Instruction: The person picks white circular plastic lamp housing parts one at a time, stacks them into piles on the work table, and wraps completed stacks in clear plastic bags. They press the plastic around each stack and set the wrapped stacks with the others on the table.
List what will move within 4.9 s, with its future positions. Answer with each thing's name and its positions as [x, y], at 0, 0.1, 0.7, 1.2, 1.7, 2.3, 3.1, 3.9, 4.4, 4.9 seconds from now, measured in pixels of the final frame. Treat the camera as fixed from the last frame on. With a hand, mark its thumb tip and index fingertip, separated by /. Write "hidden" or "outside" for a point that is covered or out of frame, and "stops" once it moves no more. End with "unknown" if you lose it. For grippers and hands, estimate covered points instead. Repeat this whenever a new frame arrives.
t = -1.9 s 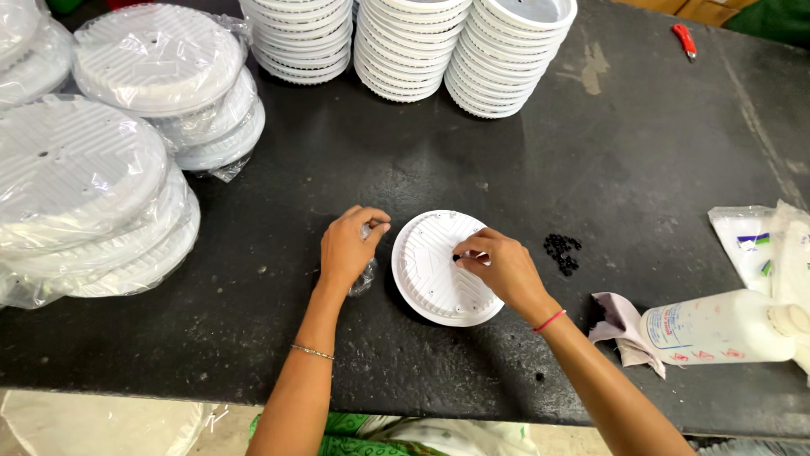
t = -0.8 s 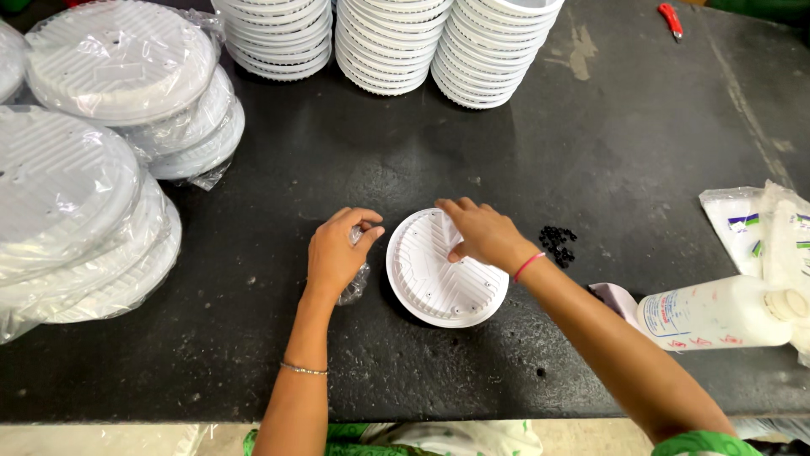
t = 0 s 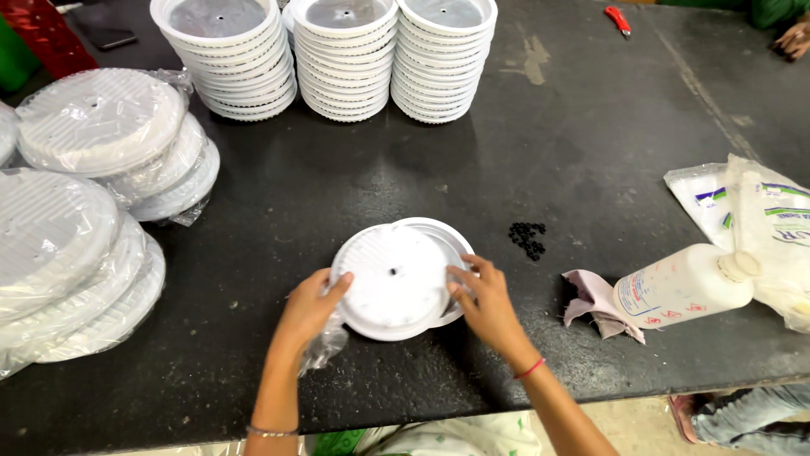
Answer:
white round lamp housing: [391, 281] [377, 293] [387, 245] [394, 228] [375, 212] [368, 189] [407, 146] stops
white round lamp housing: [433, 262] [433, 262] [433, 262] [433, 262] [433, 262] [433, 262] [433, 262] [425, 266] [436, 239] [410, 268]
clear plastic bag: [324, 345] [308, 351] [314, 308] [348, 312] [335, 304] [325, 284] [372, 212] [326, 267] [338, 263] [345, 296]
small black rubber grommet: [394, 271] [377, 283] [384, 253] [391, 227] [374, 212] [367, 190] [408, 150] stops
left hand: [349, 278]/[342, 278] [332, 284]/[322, 281] [309, 239]/[316, 223] [353, 252]/[354, 233] [338, 247]/[336, 221] [330, 227]/[334, 212] [384, 156]/[388, 164] [323, 206]/[326, 198] [327, 205]/[349, 207] [369, 234]/[374, 241]
right hand: [451, 289]/[450, 271] [448, 290]/[449, 271] [452, 292]/[446, 276] [463, 285]/[462, 261] [531, 290]/[538, 277] [527, 291]/[531, 279] [526, 291]/[528, 282] [423, 331]/[422, 303] [477, 272]/[473, 256] [527, 237]/[529, 230]

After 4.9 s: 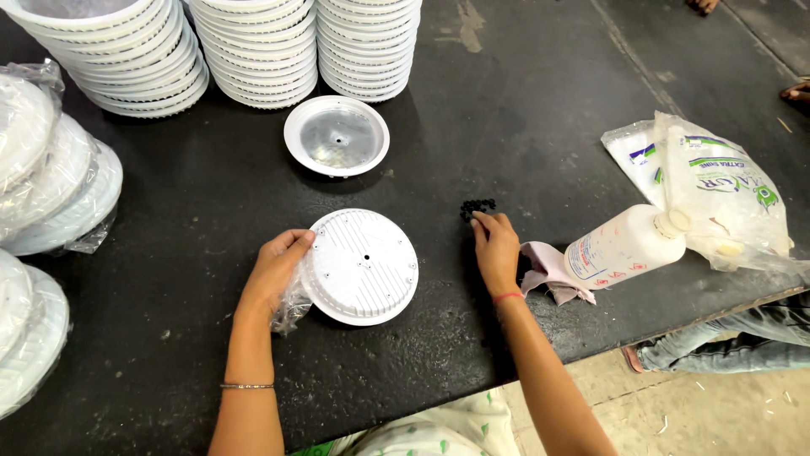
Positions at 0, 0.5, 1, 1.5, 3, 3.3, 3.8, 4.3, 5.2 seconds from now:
white round lamp housing: [359, 266] [360, 266] [361, 268] [364, 266] [365, 265] [365, 266] [366, 266] [365, 267] [346, 121]
clear plastic bag: [292, 304] [293, 304] [294, 304] [302, 302] [304, 299] [304, 300] [305, 301] [303, 304] [249, 227]
small black rubber grommet: hidden hidden [461, 240] [445, 235] [371, 256] [371, 256] hidden hidden [347, 124]
left hand: [311, 235]/[318, 241] [312, 235]/[321, 237] [313, 236]/[321, 238] [318, 232]/[326, 234] [321, 230]/[328, 233] [322, 232]/[328, 235] [323, 232]/[329, 234] [328, 236]/[329, 231] [246, 234]/[222, 201]
right hand: [474, 220]/[476, 211] [462, 231]/[464, 224] [462, 244]/[466, 235] [448, 237]/[449, 232] [378, 259]/[372, 247] [377, 259]/[372, 248] [376, 260]/[353, 202] [380, 260]/[358, 201] [347, 160]/[347, 151]

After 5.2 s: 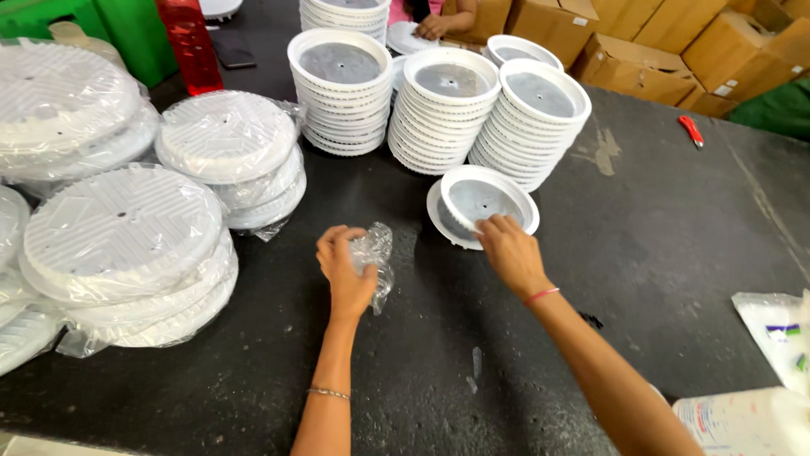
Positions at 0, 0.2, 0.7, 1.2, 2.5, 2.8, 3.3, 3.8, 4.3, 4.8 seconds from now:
white round lamp housing: [123, 231] [123, 231] [123, 231] [123, 231] [123, 231] [123, 231] [133, 225] [141, 222] [411, 323] [417, 337]
clear plastic bag: [373, 262] [376, 264] [365, 267] [339, 298] hidden hidden hidden hidden hidden hidden
clear plastic bag: [123, 237] [123, 237] [123, 237] [123, 237] [123, 237] [123, 237] [135, 230] [144, 229] [408, 330] [425, 339]
small black rubber grommet: [486, 205] [474, 203] stops
left hand: [368, 267]/[363, 234] [365, 271]/[373, 249] [366, 274]/[367, 262] [327, 324]/[344, 311] [96, 414]/[57, 402] outside [118, 219]/[47, 248] [135, 207]/[57, 233] [342, 299]/[338, 271] [418, 310]/[406, 270]
right hand: [475, 235]/[478, 227] [463, 234]/[465, 225] [454, 240]/[459, 234] [430, 319]/[433, 303] [449, 301]/[448, 292] [446, 304]/[444, 292] [441, 307]/[439, 295] [439, 311]/[438, 301] [473, 283]/[429, 268] [462, 293]/[437, 266]

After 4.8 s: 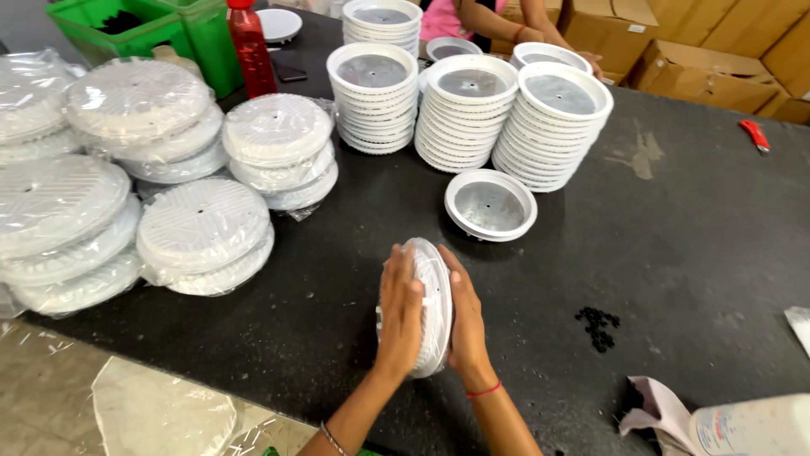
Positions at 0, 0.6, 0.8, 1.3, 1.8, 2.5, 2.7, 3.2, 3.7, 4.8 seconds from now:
white round lamp housing: [410, 308] [387, 325] [388, 331] [391, 330] [391, 320] [427, 322] [429, 323] [428, 322] [459, 337] [478, 326]
white round lamp housing: [440, 305] [413, 325] [412, 330] [426, 329] hidden hidden hidden hidden hidden hidden
clear plastic bag: [416, 310] [398, 328] [398, 332] [410, 322] [404, 324] [427, 326] [431, 330] [444, 328] [397, 301] [405, 280]
left hand: [415, 286]/[410, 251] [394, 302]/[393, 295] [401, 308]/[398, 301] [368, 291]/[366, 288] [400, 276]/[403, 277] [461, 287]/[458, 284] [474, 296]/[468, 293] [384, 272]/[376, 283] [354, 263]/[352, 265] [398, 252]/[399, 253]
right hand: [457, 274]/[440, 250] [411, 311]/[407, 295] [416, 308]/[415, 302] [471, 314]/[466, 312] [491, 316]/[493, 306] [490, 343]/[480, 350] [504, 372]/[502, 335] [493, 330]/[486, 324] [525, 334]/[518, 347] [581, 329]/[583, 323]

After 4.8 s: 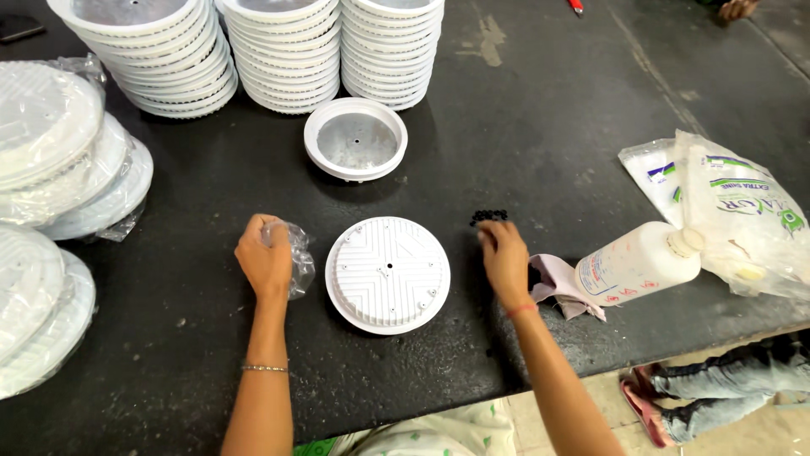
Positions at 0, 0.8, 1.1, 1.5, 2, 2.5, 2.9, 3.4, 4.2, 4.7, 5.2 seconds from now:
white round lamp housing: [387, 274] [387, 274] [387, 274] [387, 274] [387, 274] [393, 273] [395, 276] [380, 279] [338, 232] [340, 208] [329, 201]
clear plastic bag: [294, 257] [291, 267] [294, 270] [302, 272] [303, 271] [293, 275] [292, 283] [298, 305] [285, 274] [290, 279] [285, 283]
small black rubber grommet: hidden hidden [476, 229] [395, 263] [397, 263] [392, 267] [389, 269] [385, 271] [337, 235] [340, 209] [330, 201]
left hand: [276, 226]/[279, 227] [295, 224]/[276, 226] [300, 224]/[284, 218] [309, 226]/[297, 222] [309, 225]/[297, 222] [306, 229]/[295, 225] [312, 237]/[302, 230] [326, 252]/[327, 268] [248, 200]/[306, 208] [280, 216]/[307, 213] [265, 217]/[295, 211]
right hand: [481, 233]/[481, 226] [483, 232]/[487, 224] [478, 229]/[481, 222] [403, 266]/[397, 254] [402, 269]/[395, 257] [401, 270]/[380, 216] [403, 271]/[377, 217] [433, 272]/[436, 254] [384, 299]/[372, 281] [401, 260]/[390, 234] [399, 268]/[395, 250]

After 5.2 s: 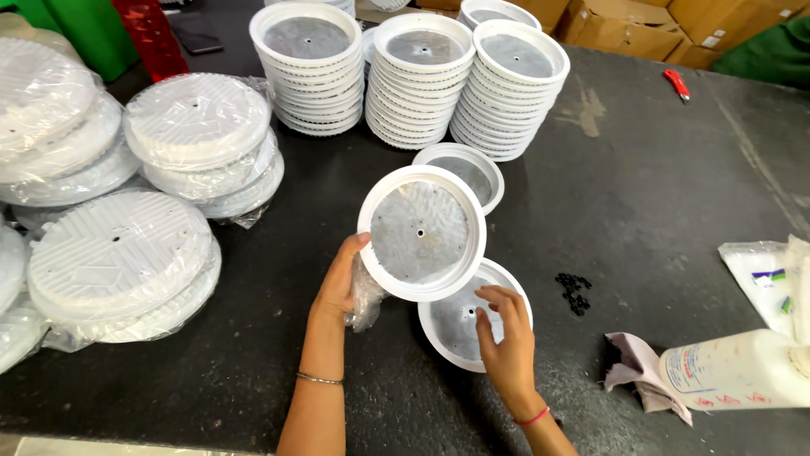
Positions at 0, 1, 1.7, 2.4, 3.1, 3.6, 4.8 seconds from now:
white round lamp housing: [421, 233] [422, 214] [460, 171] stops
white round lamp housing: [475, 315] [475, 315] [475, 315] [475, 315] [474, 308] [436, 321] [426, 315]
clear plastic bag: [364, 299] [381, 290] [380, 278] [368, 279] [366, 280] [378, 297] [367, 331]
small black rubber grommet: [420, 233] [421, 215] [459, 173] stops
left hand: [363, 235]/[386, 235] [377, 228]/[389, 214] [375, 223]/[387, 212] [361, 224]/[373, 214] [363, 224]/[371, 220] [395, 245]/[416, 267] [410, 250]/[413, 267]
right hand: [478, 312]/[479, 294] [440, 278]/[428, 264] [460, 210]/[452, 199] [526, 287]/[518, 275] [456, 360]/[454, 343] [504, 319]/[484, 310] [546, 279]/[548, 278]

